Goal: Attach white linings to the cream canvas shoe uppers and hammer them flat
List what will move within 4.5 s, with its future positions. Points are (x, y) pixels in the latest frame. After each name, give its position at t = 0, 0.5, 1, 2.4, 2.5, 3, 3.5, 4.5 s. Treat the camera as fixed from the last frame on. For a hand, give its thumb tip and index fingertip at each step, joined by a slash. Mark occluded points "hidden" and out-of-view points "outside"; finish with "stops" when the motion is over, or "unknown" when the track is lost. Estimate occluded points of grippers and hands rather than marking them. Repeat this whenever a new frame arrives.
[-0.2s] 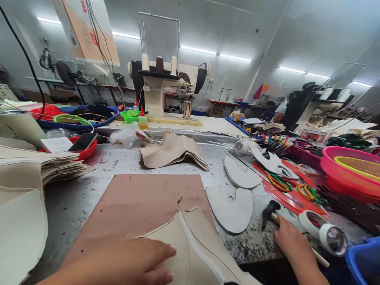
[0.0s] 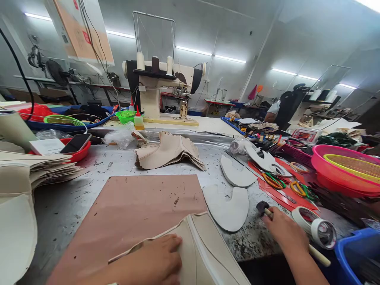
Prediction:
black hammer with wooden handle: (272, 216) (228, 219) (224, 206) (218, 208) (215, 212) (209, 212) (208, 207) (189, 215)
cream canvas shoe upper: (196, 253) (203, 252) (204, 249) (197, 257) (199, 260) (193, 263) (195, 270) (173, 270)
left hand: (179, 257)/(179, 251) (194, 219)/(197, 219) (195, 216)/(198, 225) (184, 219)/(189, 228) (184, 218)/(188, 226) (181, 224)/(186, 233) (179, 240)/(187, 240) (152, 232)/(157, 238)
right hand: (268, 213)/(266, 212) (223, 221)/(216, 221) (220, 206)/(215, 205) (211, 208)/(205, 207) (213, 213)/(207, 213) (207, 210)/(202, 212) (201, 206)/(196, 208) (186, 218)/(179, 219)

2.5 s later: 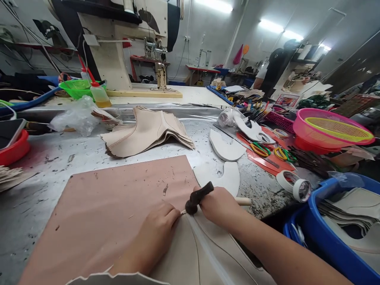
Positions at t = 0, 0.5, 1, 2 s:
black hammer with wooden handle: (208, 198) (202, 201) (201, 196) (179, 210)
cream canvas shoe upper: (195, 255) (188, 260) (192, 264) (166, 278)
left hand: (173, 213)/(180, 220) (171, 221)/(178, 226) (171, 237)/(179, 234) (134, 242)/(143, 245)
right hand: (206, 200)/(199, 200) (199, 199)/(194, 202) (192, 197)/(187, 200) (175, 215)/(168, 218)

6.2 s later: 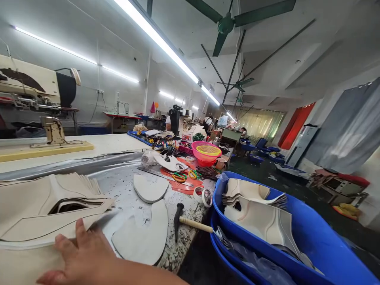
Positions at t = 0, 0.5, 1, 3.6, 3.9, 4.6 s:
white U-shaped lining: (142, 240) (142, 241) (142, 247) outside outside outside
right hand: outside/(61, 232) outside/(148, 263) (152, 256)/(151, 259) outside outside outside

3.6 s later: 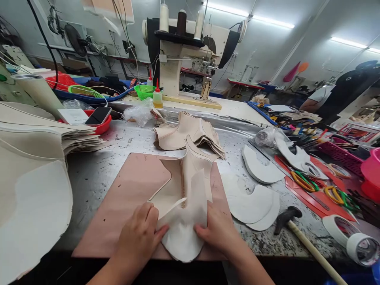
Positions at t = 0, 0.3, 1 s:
left hand: (162, 219)/(161, 219) outside/(204, 228) (183, 236)/(192, 230)
right hand: (200, 225)/(194, 212) (199, 196)/(197, 191) (192, 206)/(185, 188)

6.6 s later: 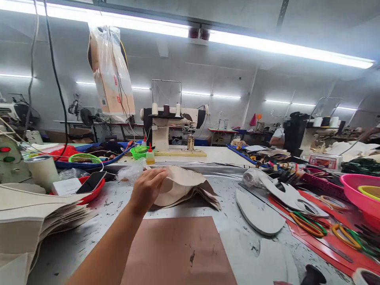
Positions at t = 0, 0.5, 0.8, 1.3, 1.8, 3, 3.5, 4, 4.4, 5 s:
black hammer with wooden handle: (313, 277) (313, 277) outside (271, 263) (234, 247) (222, 270) (222, 273) (221, 277) (220, 281) outside
cream canvas shoe upper: (177, 182) outside outside outside outside outside outside outside outside outside
left hand: (158, 182)/(166, 180) outside outside outside outside outside outside outside outside outside

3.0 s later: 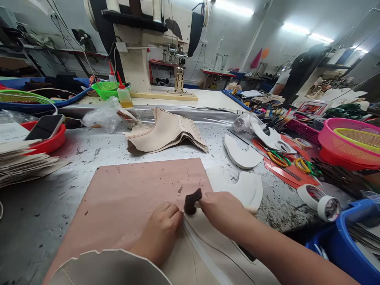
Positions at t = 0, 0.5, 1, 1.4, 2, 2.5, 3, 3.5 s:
black hammer with wooden handle: (203, 201) (202, 204) (201, 208) (200, 210) (195, 215) (193, 218) (190, 220) hidden
cream canvas shoe upper: (184, 257) (182, 261) (179, 266) (179, 270) (178, 271) (180, 278) (177, 278) outside
left hand: (173, 214)/(181, 222) (176, 214)/(178, 222) (169, 222)/(175, 230) (167, 222)/(173, 230) (163, 226)/(170, 233) (162, 237)/(169, 245) (147, 277)/(159, 280) (144, 246)/(149, 242)
right hand: (211, 202)/(203, 206) (208, 206)/(199, 209) (209, 207)/(200, 209) (206, 209)/(199, 211) (203, 211)/(194, 213) (204, 214)/(195, 218) (193, 220)/(186, 222) unknown

